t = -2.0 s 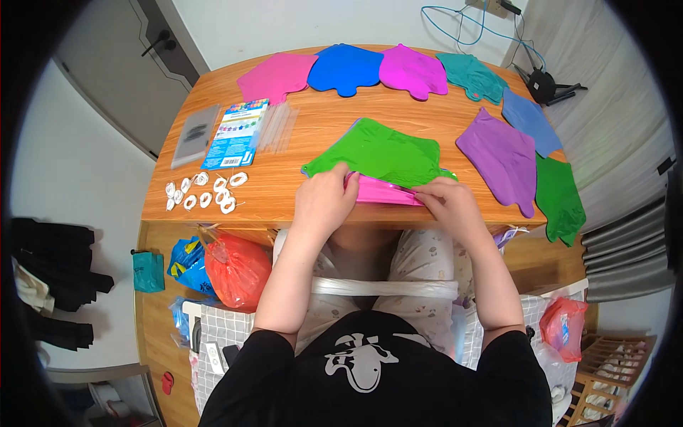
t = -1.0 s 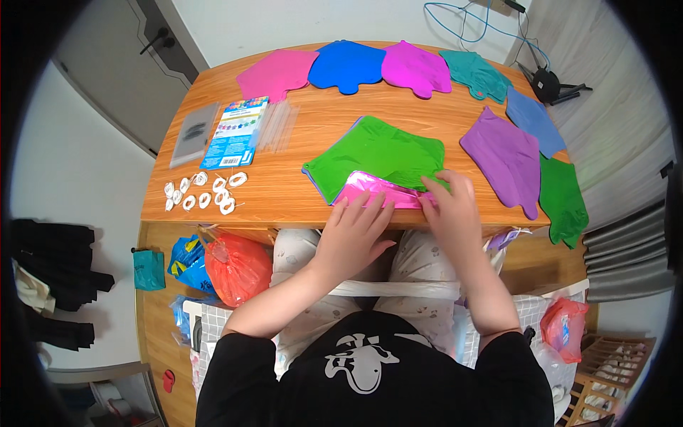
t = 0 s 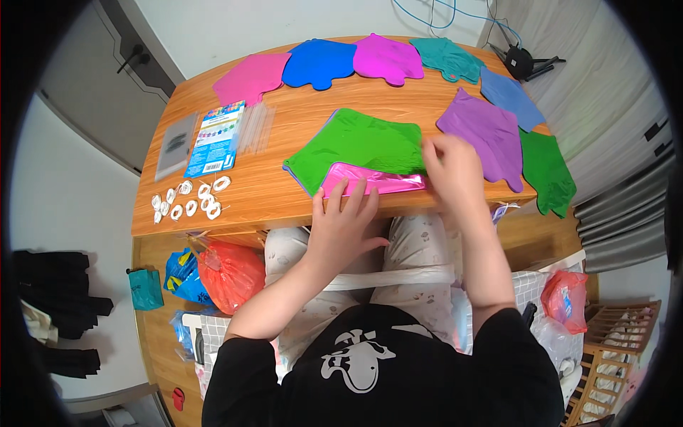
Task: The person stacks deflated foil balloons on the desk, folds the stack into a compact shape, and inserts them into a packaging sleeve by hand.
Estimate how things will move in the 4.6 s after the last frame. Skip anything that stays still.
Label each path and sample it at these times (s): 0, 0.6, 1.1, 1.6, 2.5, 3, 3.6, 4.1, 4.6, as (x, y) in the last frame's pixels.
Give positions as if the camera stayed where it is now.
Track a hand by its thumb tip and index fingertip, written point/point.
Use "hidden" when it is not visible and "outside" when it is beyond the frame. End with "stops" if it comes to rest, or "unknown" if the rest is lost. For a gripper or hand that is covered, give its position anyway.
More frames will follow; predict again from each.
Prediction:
stack of foil balloons (green and pink): (363, 153) (363, 151) (360, 158) (358, 164) stops
left hand: (383, 240)/(374, 189) (386, 241)/(379, 190) (383, 243)/(379, 191) (384, 249)/(372, 198) (354, 235)/(336, 208) (354, 233)/(343, 196) (342, 220)/(341, 198) stops
right hand: (427, 145)/(430, 145) (346, 117)/(351, 109) (363, 124)/(359, 117) (372, 189)/(361, 178) (371, 189)/(360, 184) (371, 191)/(360, 185) (368, 191)/(360, 184) (370, 189)/(362, 185) (375, 188)/(365, 182)

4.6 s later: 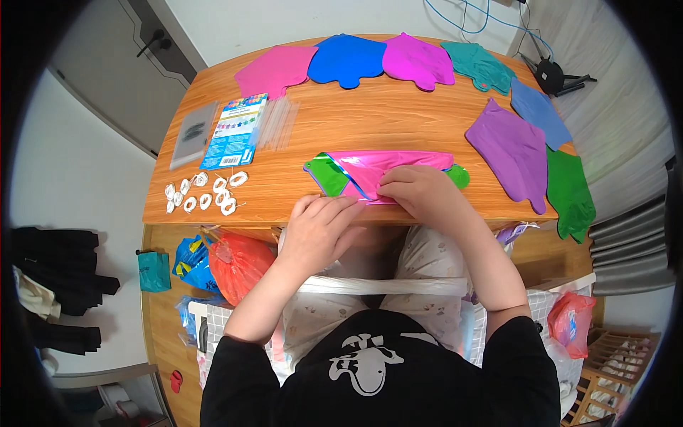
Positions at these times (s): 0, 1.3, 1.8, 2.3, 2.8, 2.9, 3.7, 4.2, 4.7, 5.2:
stack of foil balloons (green and pink): (376, 173) (382, 170) (376, 166) (380, 175) (387, 174) (388, 173) (365, 230) (367, 248) (364, 222) (363, 227)
left hand: (356, 228)/(360, 205) (370, 185)/(365, 148) (365, 187)/(360, 152) (367, 187)/(361, 151) (367, 185)/(360, 150) (367, 184)/(359, 150) (322, 262)/(328, 229) (336, 250)/(345, 239) (341, 263)/(340, 254) (340, 238)/(345, 222)
right hand: (395, 197)/(385, 190) (393, 199)/(383, 193) (381, 194)/(375, 181) (398, 175)/(396, 156) (437, 166)/(437, 149) (434, 168)/(435, 149) (400, 245)/(391, 240) (396, 259)/(388, 254) (391, 260)/(394, 242) (387, 250)/(405, 244)

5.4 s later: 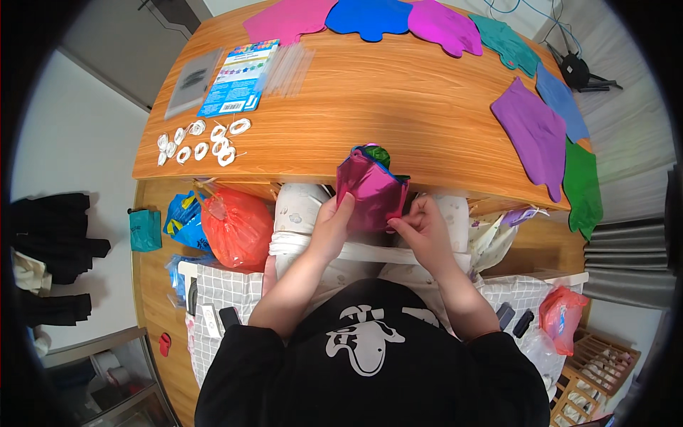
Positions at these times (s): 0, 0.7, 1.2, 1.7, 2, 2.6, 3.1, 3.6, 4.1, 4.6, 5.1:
stack of foil balloons (green and pink): (372, 192) (368, 189) (362, 191) (358, 189) (357, 192) (365, 187) (360, 193) (357, 200) (358, 198) (363, 208) (372, 214)
left hand: (346, 193)/(364, 188) (334, 189)/(361, 188) (331, 191)/(354, 186) (325, 190)/(349, 184) (325, 200)/(348, 186) (324, 204)/(312, 180) (327, 190)/(350, 173) (322, 198)/(346, 179) (322, 195)/(342, 176) (320, 191)/(340, 175) (335, 196)/(340, 193)
right hand: (392, 223)/(410, 215) (398, 222)/(409, 212) (393, 228)/(398, 224) (391, 225)/(405, 200) (389, 201)/(402, 178) (397, 201)/(410, 193) (393, 209)/(403, 202) (396, 209)/(397, 201) (396, 209)/(410, 184) (399, 207)/(395, 203) (411, 209)/(408, 204)

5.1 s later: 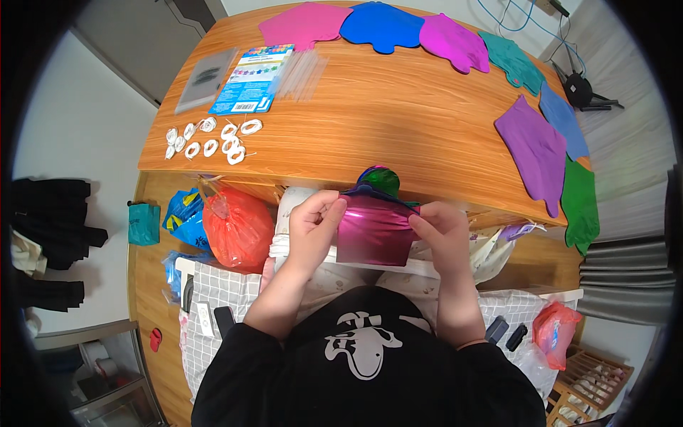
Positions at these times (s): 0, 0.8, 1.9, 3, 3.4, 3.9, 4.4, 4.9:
stack of foil balloons (green and pink): (376, 221) (380, 265) (409, 158) (423, 167) (421, 166) (418, 167) (419, 160) (409, 156)
left hand: (340, 201)/(345, 199) (334, 228)/(345, 219) (361, 163)/(392, 160) (414, 179)/(436, 143) (417, 183)/(436, 144) (423, 191)/(432, 136) (420, 186)/(429, 127) (349, 166)/(358, 169)
right hand: (413, 218)/(411, 212) (418, 238)/(417, 229) (456, 188)/(445, 171) (448, 202)/(441, 181) (444, 209)/(440, 188) (433, 209)/(434, 186) (417, 207)/(423, 176) (395, 213)/(397, 176)

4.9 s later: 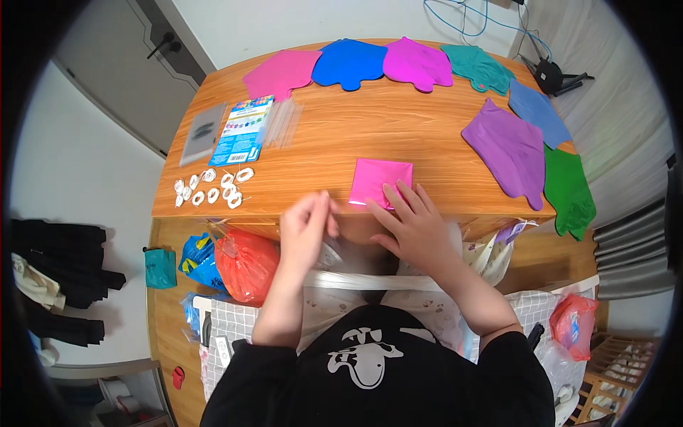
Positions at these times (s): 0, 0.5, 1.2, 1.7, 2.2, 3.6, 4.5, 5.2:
stack of foil balloons (green and pink): (380, 183) (362, 200) (323, 186) (359, 120) (343, 134) (317, 115) (306, 125) (160, 269)
blue printed cardboard packaging card: (242, 131) (242, 131) (242, 131) (244, 133) (276, 99) (320, 94) (306, 107) (155, 260)
left hand: (328, 200)/(338, 201) (346, 215)/(362, 213) (285, 198)/(293, 186) (234, 171)/(238, 160) (255, 133)/(257, 129) (300, 127)/(295, 117) (268, 147)/(281, 131) (167, 279)/(152, 273)
right hand: (377, 236)/(371, 202) (368, 250)/(357, 223) (322, 186)/(323, 174) (360, 108)/(351, 101) (345, 129)/(339, 115) (341, 123)/(355, 103) (335, 150)/(339, 150) (235, 173)/(235, 168)

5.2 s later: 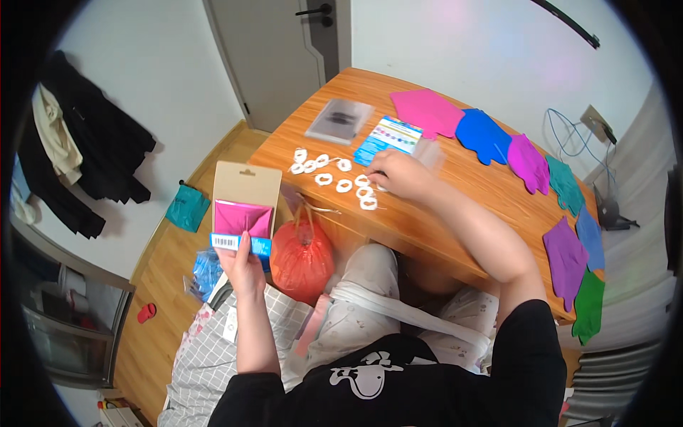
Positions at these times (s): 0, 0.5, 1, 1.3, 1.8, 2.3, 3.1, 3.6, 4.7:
stack of foil balloons (green and pink): (242, 219) (279, 239) (329, 236) (333, 240) (320, 239) (329, 249) (411, 246) (424, 241) (455, 240)
blue printed cardboard packaging card: (244, 208) (280, 227) (319, 220) (324, 218) (318, 226) (333, 240) (425, 248) (443, 245) (476, 243)
small white ribbon coil: (362, 181) (366, 177) (324, 214) hidden hidden hidden hidden hidden hidden
clear plastic packaging sleeve: (339, 121) (339, 121) (339, 121) (339, 121) (339, 121) (340, 120) (476, 239) (485, 246) (484, 247)
left hand: (247, 233)/(228, 217) (276, 252)/(265, 236) (328, 252)/(322, 228) (331, 253)/(327, 233) (307, 242)/(290, 217) (322, 264)/(318, 240) (397, 250)/(414, 228) (411, 244)/(426, 225) (442, 241)/(457, 205)
right hand: (374, 177)/(373, 173) (370, 179)/(368, 173) (343, 215)/(339, 208) (332, 221)/(333, 235) (347, 117)/(349, 113) (346, 129)/(349, 128) (469, 257)/(472, 253) (469, 269)/(471, 262) (460, 263)/(465, 237)

